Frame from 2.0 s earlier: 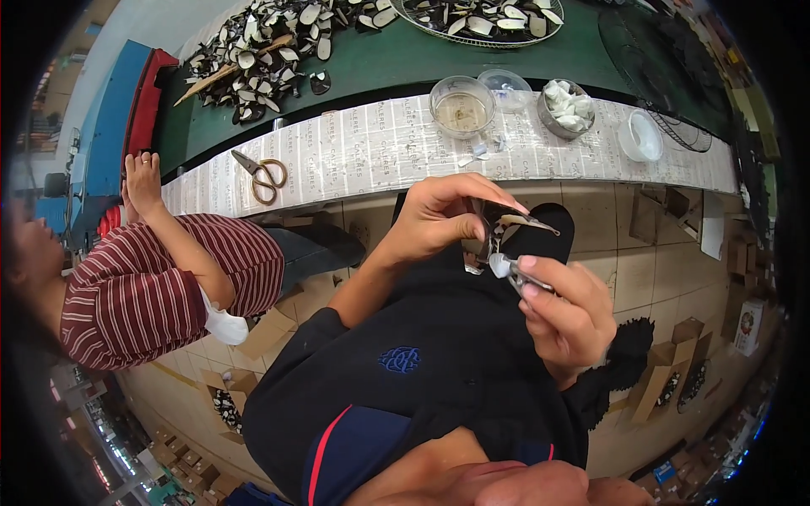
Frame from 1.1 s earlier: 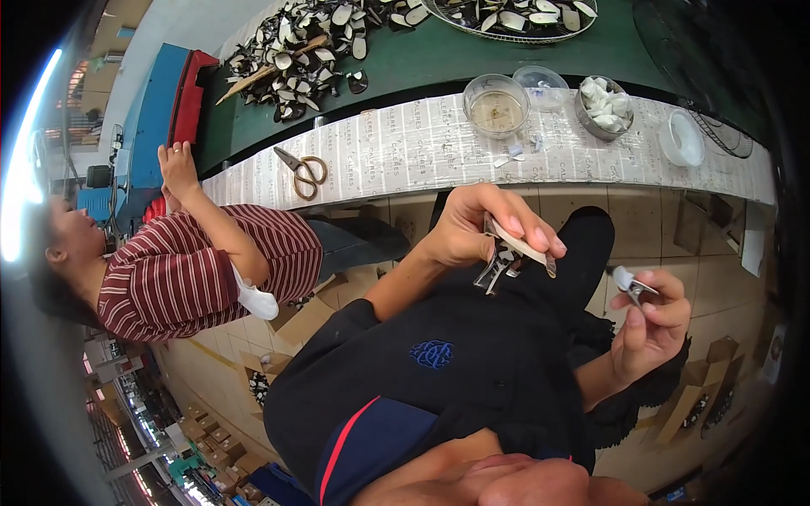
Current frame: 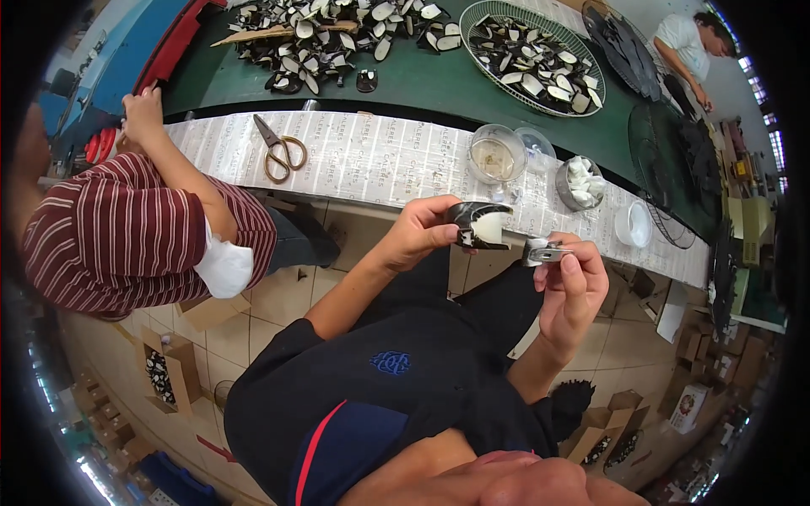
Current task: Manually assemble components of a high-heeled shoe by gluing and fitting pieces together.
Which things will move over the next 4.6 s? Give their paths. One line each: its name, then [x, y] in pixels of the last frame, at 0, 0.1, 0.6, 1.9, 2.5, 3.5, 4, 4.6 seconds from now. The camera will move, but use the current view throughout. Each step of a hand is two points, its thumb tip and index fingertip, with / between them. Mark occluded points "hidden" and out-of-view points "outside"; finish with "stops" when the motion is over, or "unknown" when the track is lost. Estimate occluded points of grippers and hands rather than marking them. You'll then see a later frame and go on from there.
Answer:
metal clip with white cotton pad: [542, 253] [526, 239] [514, 254] [604, 271] [572, 270] [568, 265] [551, 266] [556, 263]
dark leather-wrapped shoe heel: [478, 224] [468, 230] [486, 246] [474, 259] [514, 246] [522, 259] stops
left hand: [450, 231]/[469, 217] [440, 234]/[454, 214] [475, 263]/[489, 236] [451, 268]/[476, 243] [499, 259]/[505, 238] [511, 271]/[513, 257] stops
right hand: [572, 256]/[563, 249] [554, 247]/[548, 240] [524, 271]/[534, 260] [611, 282]/[606, 270] [568, 291]/[584, 292] [562, 284]/[574, 286] [545, 287]/[561, 289] [555, 283]/[568, 284]

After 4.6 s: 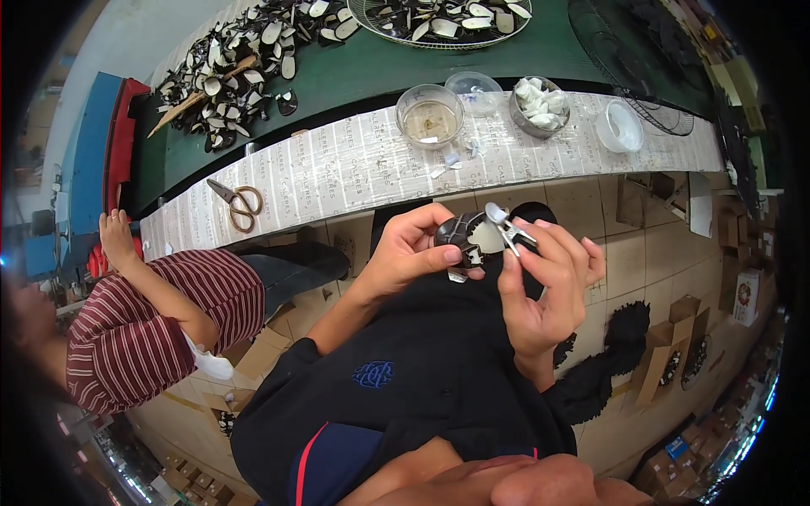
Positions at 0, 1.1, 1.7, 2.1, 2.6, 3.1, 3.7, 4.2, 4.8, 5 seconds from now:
metal clip with white cotton pad: [506, 228] [497, 243] [513, 234] [526, 230] [522, 228] [584, 219] [572, 226] [443, 115] [437, 111] [434, 120]
dark leather-wrapped shoe heel: [471, 237] [466, 223] [466, 217] [466, 216] [467, 215] [494, 204] hidden hidden hidden hidden
left hand: [456, 252]/[462, 237] [453, 228]/[458, 226] [449, 214]/[465, 214] [448, 214]/[463, 213] [448, 213]/[463, 212] [485, 212]/[486, 206] [448, 77]/[451, 73] [349, 137]/[361, 143] [359, 139]/[368, 148] [361, 139]/[370, 147]
right hand: [515, 250]/[528, 249] [505, 263]/[521, 260] [519, 254]/[534, 253] [527, 249]/[541, 249] [525, 247]/[540, 248] [591, 236]/[599, 238] [577, 240]/[583, 241] [449, 118]/[454, 114] [442, 110]/[443, 107] [441, 117]/[442, 115]

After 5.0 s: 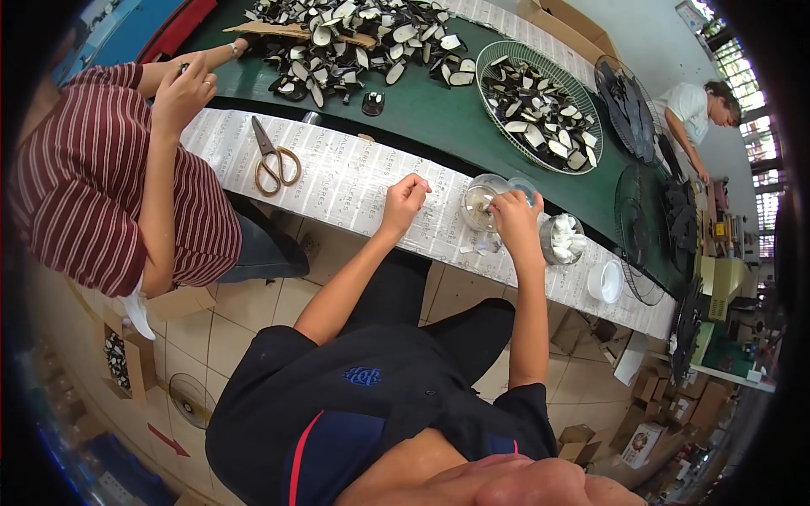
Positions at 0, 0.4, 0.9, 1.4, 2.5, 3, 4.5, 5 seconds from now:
metal clip with white cotton pad: [490, 207] [521, 204] [528, 209] [529, 212] [530, 234] [533, 321] [531, 329] [533, 338]
dark leather-wrapped shoe heel: [373, 104] [373, 104] [373, 104] [373, 104] [373, 104] [371, 101] [505, 308] [506, 305]
left hand: [424, 184]/[427, 195] [425, 184]/[427, 194] [424, 183]/[427, 195] [425, 184]/[428, 195] [422, 183]/[425, 193] [373, 110]/[354, 100] [497, 321]/[509, 281] [499, 318]/[511, 279]
right hand: [496, 209]/[498, 207] [529, 205]/[531, 204] [536, 207]/[537, 208] [539, 213]/[538, 213] [537, 242]/[541, 239] [536, 332]/[531, 326] [532, 342]/[547, 338] [533, 350]/[549, 345]

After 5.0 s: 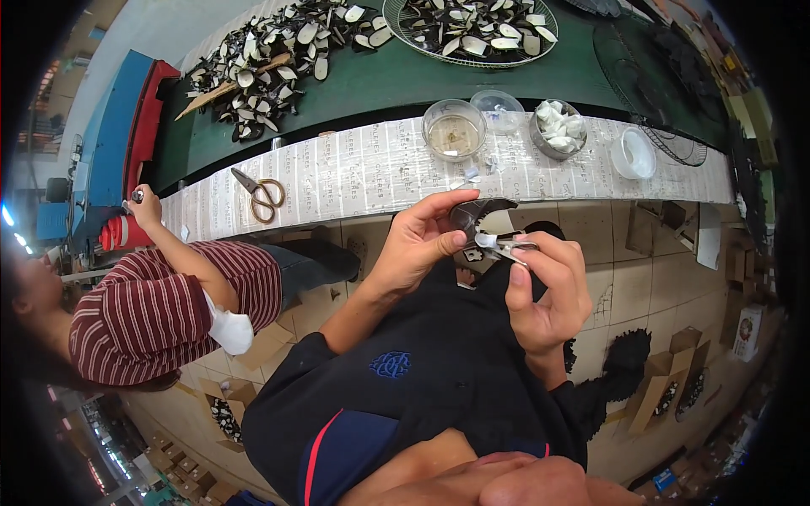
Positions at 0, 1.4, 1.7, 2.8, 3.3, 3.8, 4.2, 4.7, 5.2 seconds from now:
metal clip with white cotton pad: [502, 245] [598, 285] [531, 285] [617, 255] [619, 243] [610, 241] [580, 272] [542, 257] [572, 241]
dark leather-wrapped shoe heel: [478, 221] [493, 239] [499, 237] [473, 227] [450, 226] [451, 237] [492, 237] [496, 250] [508, 247]
left hand: [465, 238]/[471, 192] [471, 243]/[476, 202] [479, 250]/[471, 201] [439, 237]/[484, 202] [437, 238]/[479, 215] [436, 248]/[494, 214] [488, 261]/[491, 217] [495, 276]/[495, 230] [499, 272]/[497, 228]
right hand: [514, 261]/[524, 248] [622, 288]/[614, 271] [535, 303]/[556, 293] [627, 278]/[625, 257] [629, 263]/[619, 243] [624, 262]/[613, 241] [584, 304]/[601, 290] [541, 279]/[562, 278] [564, 265]/[581, 269]

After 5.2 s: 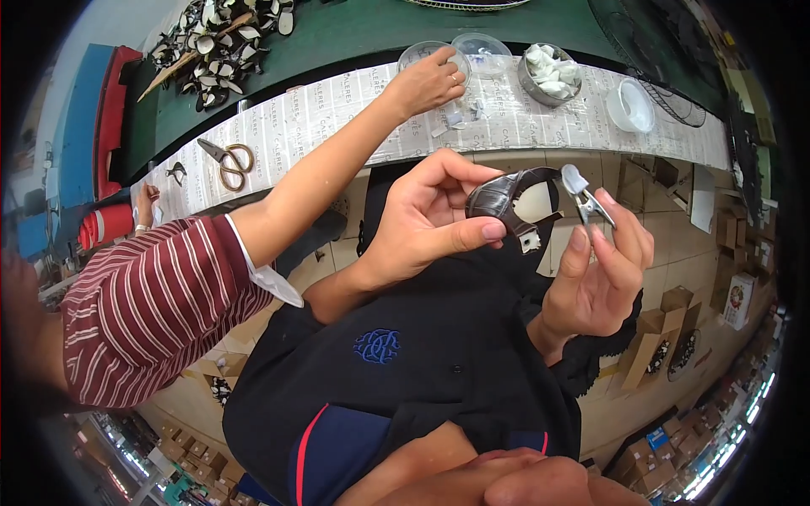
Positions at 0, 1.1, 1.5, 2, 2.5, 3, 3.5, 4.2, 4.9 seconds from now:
metal clip with white cotton pad: [582, 196] [541, 195] [544, 190] [556, 192] [574, 188] [608, 182] [614, 209] [498, 104] [442, 66]
dark leather-wrapped shoe heel: [514, 204] [491, 173] [492, 172] [495, 174] [494, 178] [493, 163] hidden hidden hidden
dark leather-wrapped shoe heel: hidden hidden hidden hidden hidden hidden hidden [340, 88] [371, 113]
left hand: [495, 231]/[491, 178] [477, 186]/[472, 153] [477, 183]/[471, 153] [477, 180]/[476, 156] [476, 183]/[474, 161] [478, 169]/[473, 143] outside [340, 96]/[337, 91] [372, 124]/[367, 113]
right hand: [572, 223]/[594, 230] [540, 219]/[564, 214] [547, 216]/[570, 214] [562, 216]/[585, 213] [572, 208]/[594, 208] [612, 206]/[630, 205] [626, 228]/[625, 224] [516, 107]/[518, 107] [455, 69]/[459, 63]

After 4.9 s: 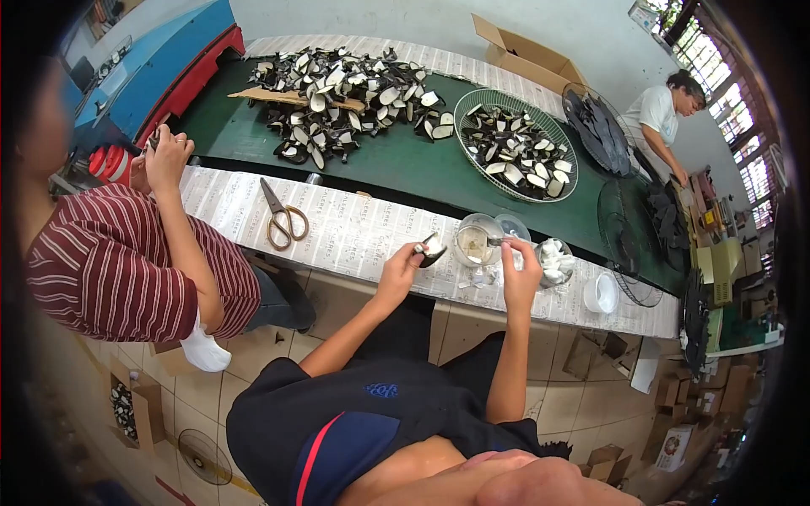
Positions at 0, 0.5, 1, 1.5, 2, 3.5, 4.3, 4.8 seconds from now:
metal clip with white cotton pad: [499, 242] [504, 314] [518, 328] [526, 345] [541, 332] [576, 331] [586, 352] [552, 354]
dark leather-wrapped shoe heel: [429, 250] [460, 288] [497, 316] [503, 316] [510, 321] [514, 333] [523, 380] [520, 325]
left hand: [426, 260]/[426, 249] [452, 295]/[463, 277] [490, 326]/[499, 308] [492, 324]/[497, 311] [498, 333]/[501, 322] [497, 335]/[499, 329] [498, 393]/[509, 378] [504, 326]/[504, 324]
right hand: [507, 247]/[510, 243] [515, 329]/[526, 321] [519, 341]/[532, 334] [538, 351]/[545, 345] [542, 348]/[555, 348] [572, 347]/[582, 347] [586, 371]/[591, 369] [553, 370]/[566, 366]

